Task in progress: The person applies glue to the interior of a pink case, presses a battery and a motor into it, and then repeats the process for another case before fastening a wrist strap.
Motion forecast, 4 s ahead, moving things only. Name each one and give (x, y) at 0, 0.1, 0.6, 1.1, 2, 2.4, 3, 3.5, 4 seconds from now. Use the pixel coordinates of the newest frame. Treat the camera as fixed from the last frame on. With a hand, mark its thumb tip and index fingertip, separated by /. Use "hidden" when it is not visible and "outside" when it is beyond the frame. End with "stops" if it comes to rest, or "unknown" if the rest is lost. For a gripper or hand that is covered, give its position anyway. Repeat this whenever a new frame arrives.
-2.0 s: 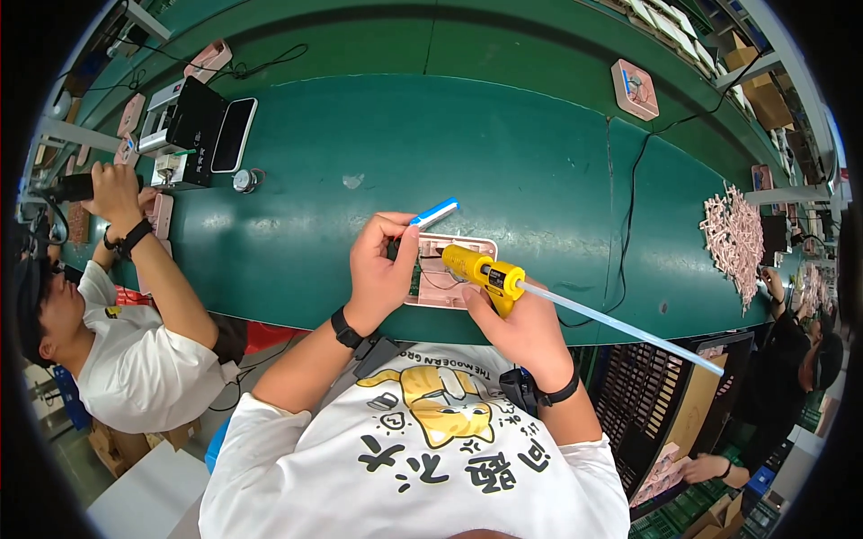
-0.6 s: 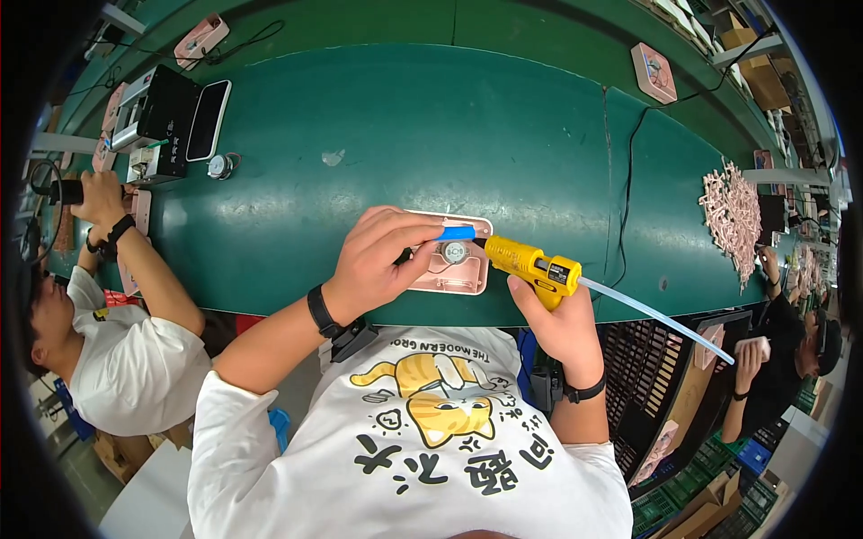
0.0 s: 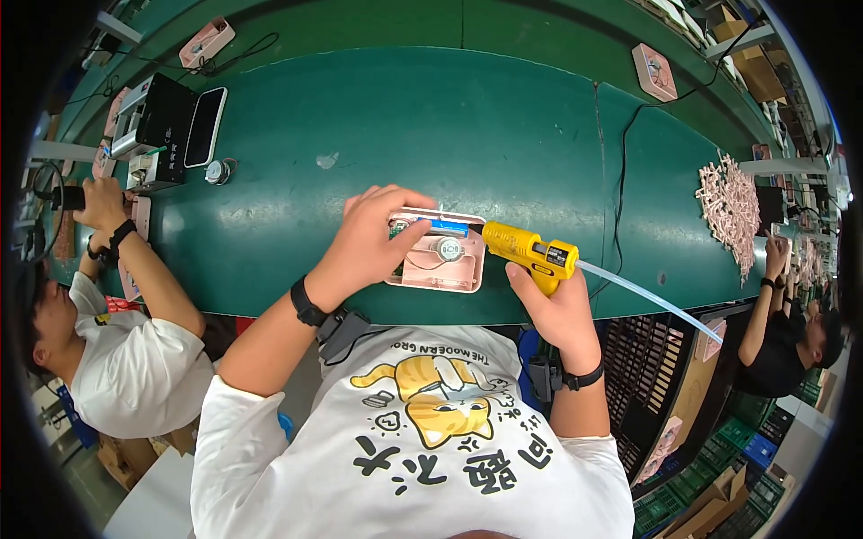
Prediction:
yellow hot glue gun: (533, 252) (533, 250) (531, 265) (503, 263) (524, 248) (565, 239) (576, 224) stops
pink plastic case: (438, 252) (436, 251) (436, 250) (432, 252) (426, 254) (388, 250) (150, 280) (330, 251) outside
blue cylindrical battery: (448, 225) (447, 226) (448, 223) (431, 223) (418, 227) (370, 223) (338, 227) (309, 231) outside
left hand: (422, 222)/(425, 206) (422, 222)/(425, 209) (420, 222)/(424, 214) (409, 235)/(434, 216) (404, 249)/(432, 199) (402, 290)/(382, 209) (219, 259)/(262, 226) (396, 255)/(352, 188) (362, 49)/(337, 17)
right hand: (510, 270)/(514, 256) (508, 268)/(513, 256) (505, 286)/(516, 281) (481, 287)/(494, 274) (496, 275)/(499, 264) (562, 261)/(549, 254) (575, 243)/(559, 237) stops

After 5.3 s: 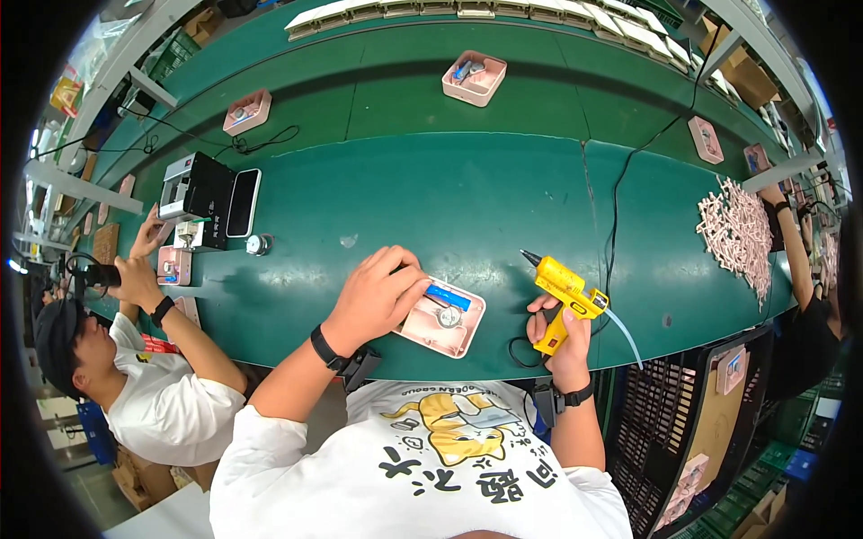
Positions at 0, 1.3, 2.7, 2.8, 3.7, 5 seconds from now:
yellow hot glue gun: (568, 290) (490, 318) (529, 331) (534, 330) (530, 331) (495, 325)
pink plastic case: (441, 317) (438, 328) (448, 327) (448, 329) (447, 327) (452, 332)
blue cylindrical battery: (448, 296) (405, 282) (450, 300) (453, 307) (454, 305) (447, 309)
left hand: (424, 291)/(421, 284) (413, 297)/(403, 283) (434, 306)/(433, 296) (435, 309)/(433, 299) (432, 302)/(431, 297) (415, 320)/(433, 290)
right hand: (568, 308)/(548, 302) (478, 338)/(477, 323) (510, 350)/(513, 333) (513, 351)/(516, 333) (509, 348)/(518, 337) (471, 349)/(484, 338)

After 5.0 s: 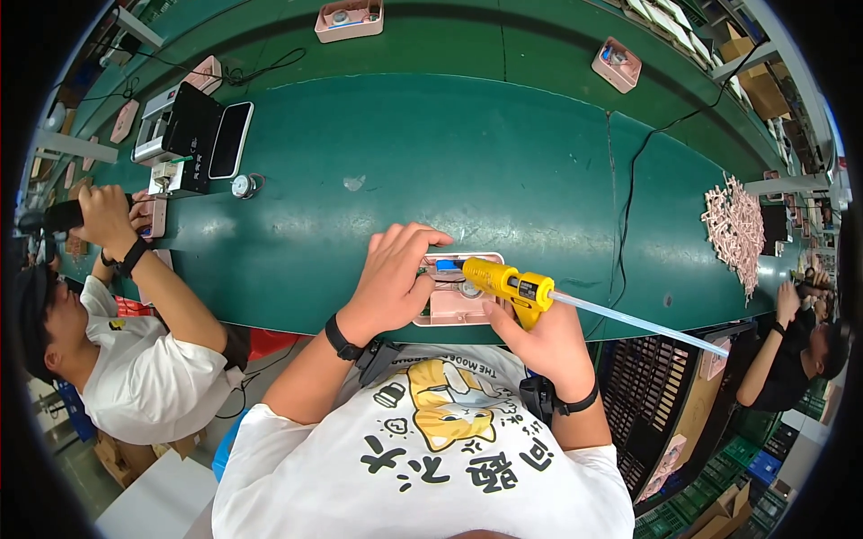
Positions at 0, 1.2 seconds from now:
yellow hot glue gun: (511, 287) (580, 266)
pink plastic case: (457, 291) (491, 21)
blue cylindrical battery: (453, 265) (476, 20)
left hand: (424, 276)/(446, 244) (356, 59)/(350, 23)
right hand: (486, 311)/(498, 300) (567, 278)/(558, 271)

